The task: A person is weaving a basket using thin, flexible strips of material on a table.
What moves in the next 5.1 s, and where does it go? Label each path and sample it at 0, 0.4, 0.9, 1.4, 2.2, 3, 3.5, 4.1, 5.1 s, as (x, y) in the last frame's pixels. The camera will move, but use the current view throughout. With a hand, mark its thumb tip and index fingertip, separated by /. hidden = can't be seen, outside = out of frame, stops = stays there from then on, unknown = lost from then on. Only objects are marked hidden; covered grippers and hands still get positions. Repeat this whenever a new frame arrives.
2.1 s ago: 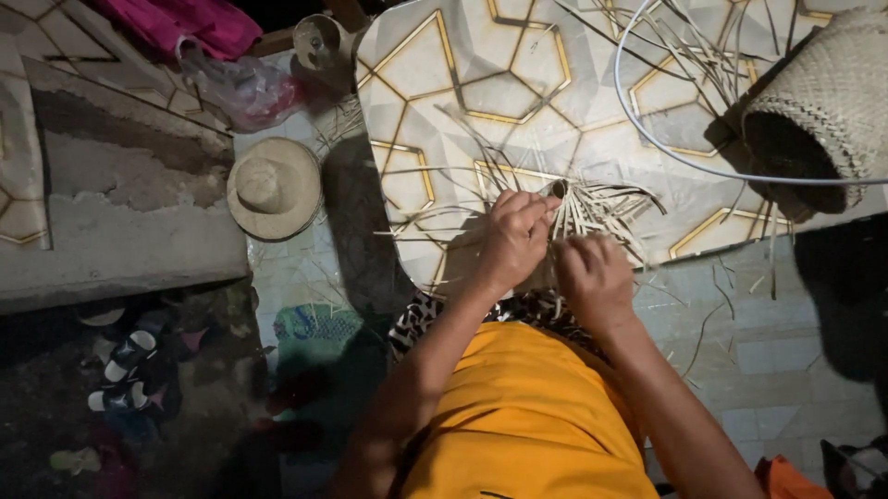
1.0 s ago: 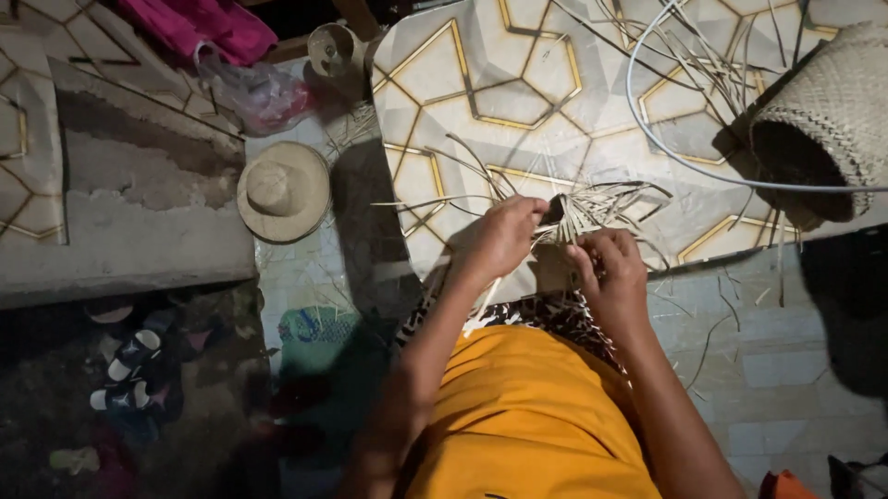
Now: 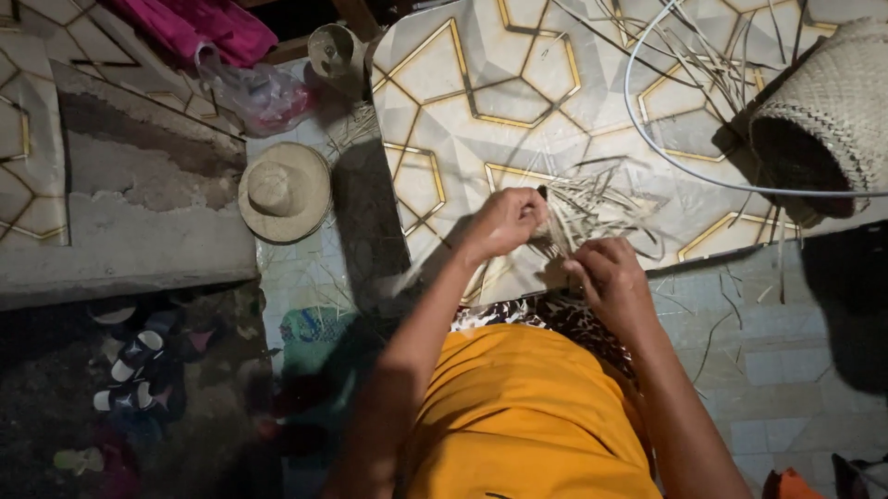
small unfinished woven basket with loose strips: (561, 219) (564, 218) (564, 210) (562, 213) (578, 225) (568, 211) (566, 211) (567, 211) (556, 217)
left hand: (542, 217)/(549, 222) (541, 230)/(542, 220) (507, 222)/(508, 216) (564, 255)/(560, 255) (568, 248)/(573, 247) (570, 221)/(568, 223) (561, 240)/(565, 237) (547, 239)/(552, 238) (532, 205)/(544, 194)
right hand: (567, 262)/(574, 261) (562, 221)/(565, 210) (561, 199)/(569, 212) (561, 219)/(562, 221) (587, 240)/(585, 253) (578, 207)/(570, 205) (579, 201)/(572, 205) (593, 200)/(590, 204) (568, 218)/(552, 200)

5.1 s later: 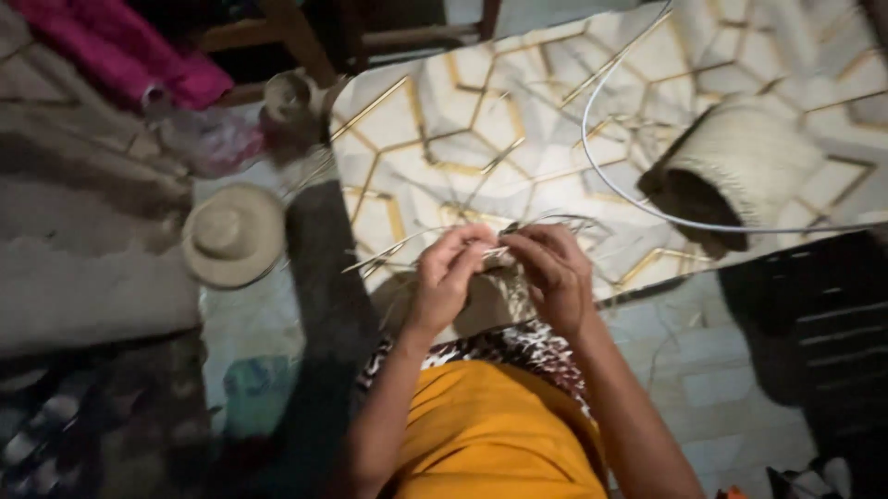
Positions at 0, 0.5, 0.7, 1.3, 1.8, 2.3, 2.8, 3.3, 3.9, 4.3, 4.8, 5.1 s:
small unfinished woven basket with loose strips: (506, 255) (520, 249) (523, 255) (529, 254) (520, 253) (516, 268) (517, 269) (506, 267) (521, 260) (522, 263) (530, 243) (541, 240)
left hand: (485, 245)/(495, 234) (518, 249)/(527, 216) (518, 252)/(530, 237) (503, 256)/(506, 247) (506, 256)/(508, 248) (505, 269)/(504, 271) (506, 282)/(498, 285) (481, 271)/(473, 277) (352, 258)/(348, 267) (514, 271)/(510, 267) (426, 248)/(421, 250) (481, 265)/(481, 269)
right hand: (517, 256)/(502, 239) (528, 254)/(522, 240) (526, 253)/(519, 244) (567, 222)/(564, 205) (533, 255)/(523, 224) (521, 274)/(503, 248) (518, 281)/(512, 261) (521, 278)/(517, 263) (532, 270)/(529, 257) (530, 275)/(525, 262) (535, 245)/(526, 227) (492, 254)/(496, 283)

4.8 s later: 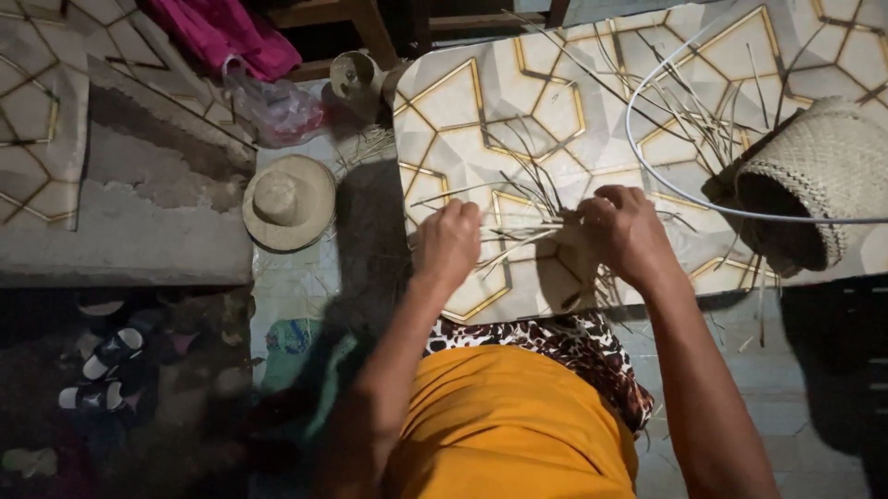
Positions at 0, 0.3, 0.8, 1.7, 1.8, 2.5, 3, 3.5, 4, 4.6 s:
small unfinished woven basket with loose strips: (583, 229) (596, 224) (593, 223) (600, 218) (600, 217) (580, 235) (583, 244) (585, 246) (581, 248) (593, 269)
left hand: (476, 223)/(471, 224) (531, 242)/(530, 248) (542, 245)/(537, 248) (585, 230)/(576, 206) (587, 228)/(580, 217) (576, 231)/(576, 233) (571, 245)/(574, 250) (576, 242)/(581, 246) (583, 243)/(578, 246) (599, 257)/(598, 262)
right hand: (588, 231)/(580, 212) (544, 232)/(544, 263) (546, 233)/(546, 235) (624, 201)/(623, 199) (621, 201)/(619, 202) (596, 221)/(594, 221) (600, 229)/(598, 228) (603, 226)/(600, 226) (595, 230)/(592, 230) (615, 247)/(610, 259)

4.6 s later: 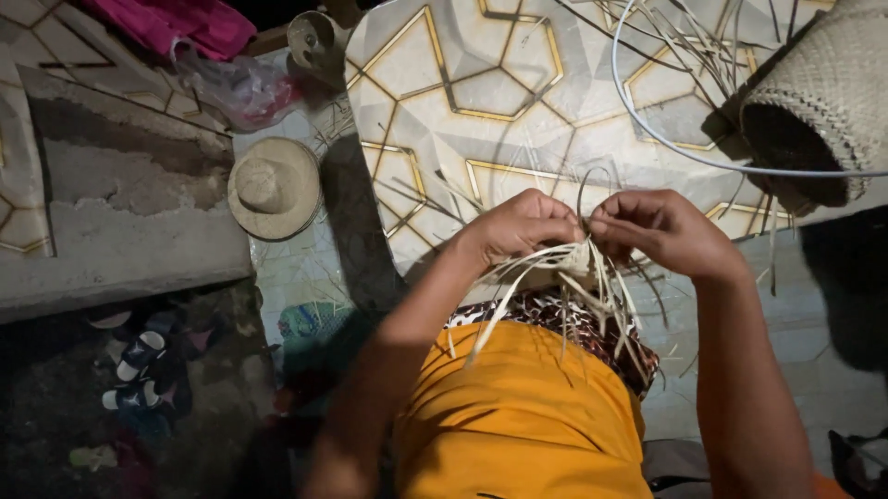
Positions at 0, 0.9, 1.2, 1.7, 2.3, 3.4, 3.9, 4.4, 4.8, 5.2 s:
small unfinished woven basket with loose strips: (574, 252) (573, 259) (576, 258) (589, 247) (598, 257) (606, 270) stops
left hand: (582, 236)/(582, 241) (568, 237)/(568, 241) (564, 258)/(574, 240) (586, 238)/(595, 219) (601, 232)/(607, 228) (611, 248)/(619, 243) (608, 249)/(618, 242) (610, 251)/(619, 241) stops
right hand: (595, 227)/(591, 241) (584, 230)/(588, 241) (585, 230)/(586, 239) (604, 224)/(602, 220) (619, 233)/(617, 235) (632, 252)/(627, 262) (629, 258)/(632, 268) (628, 261)/(628, 267) (629, 255)/(626, 263) (632, 249)/(632, 255)

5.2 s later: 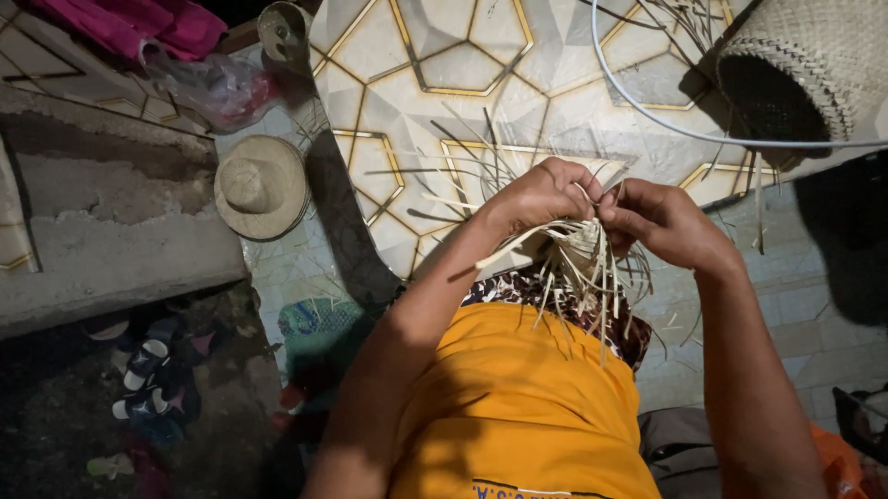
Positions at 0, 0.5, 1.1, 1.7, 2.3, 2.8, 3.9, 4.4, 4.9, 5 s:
small unfinished woven basket with loose strips: (583, 238) (580, 220) (566, 192) (558, 159) (565, 164) (554, 154) (550, 164) (528, 172) stops
left hand: (587, 217)/(598, 203) (583, 187)/(587, 176) (565, 196)/(568, 160) (542, 171)/(536, 145) (552, 177)/(549, 154) (529, 178)/(526, 177) (551, 196)/(549, 163) (505, 170)/(511, 162) (518, 198)/(522, 195) (514, 178)/(513, 160)
right hand: (606, 216)/(607, 222) (600, 211)/(607, 191) (572, 199)/(573, 190) (556, 266)/(548, 259) (563, 270)/(568, 262) (553, 167)/(553, 170) (544, 185)/(554, 189) (553, 169)/(553, 169) (531, 185)/(533, 183) (538, 170)/(538, 174)

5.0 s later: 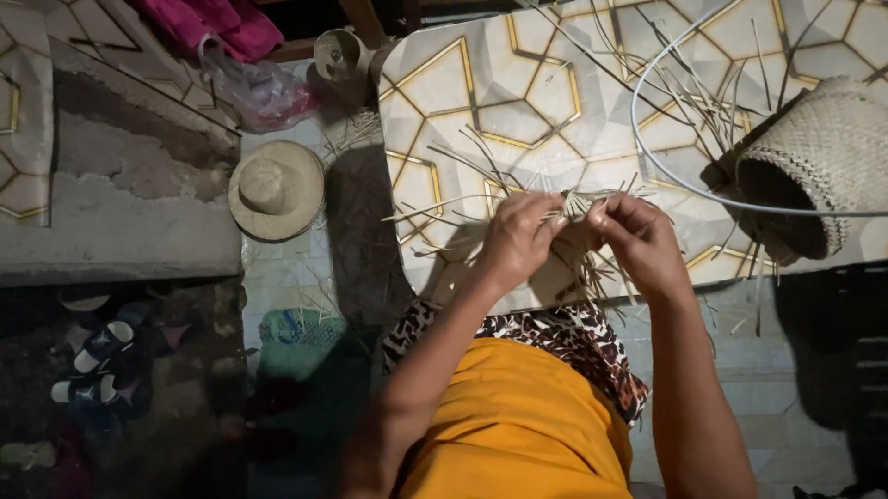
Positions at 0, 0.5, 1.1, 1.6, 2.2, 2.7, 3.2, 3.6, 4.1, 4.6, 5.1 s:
small unfinished woven basket with loose strips: (574, 216) (566, 220) (559, 227) (554, 219) (563, 217) (573, 242) (586, 250) (593, 256) (597, 251) (601, 244) (603, 244)
left hand: (562, 222)/(563, 206) (555, 220)/(555, 234) (551, 226)/(555, 227) (556, 218)/(560, 219) (563, 211)/(568, 214) (579, 225)/(579, 234) (592, 237)/(586, 242) (597, 235)/(591, 244) (604, 261)/(599, 239) (600, 250)/(606, 217) (599, 235)/(602, 210)
right hand: (590, 219)/(588, 222) (589, 211)/(589, 210) (572, 218)/(572, 213) (564, 202)/(564, 196) (580, 185)/(578, 189) (594, 226)/(590, 224) (601, 232)/(596, 229) (609, 233)/(606, 234) (606, 232)/(606, 235) (615, 229)/(612, 228) (619, 223)/(621, 222)

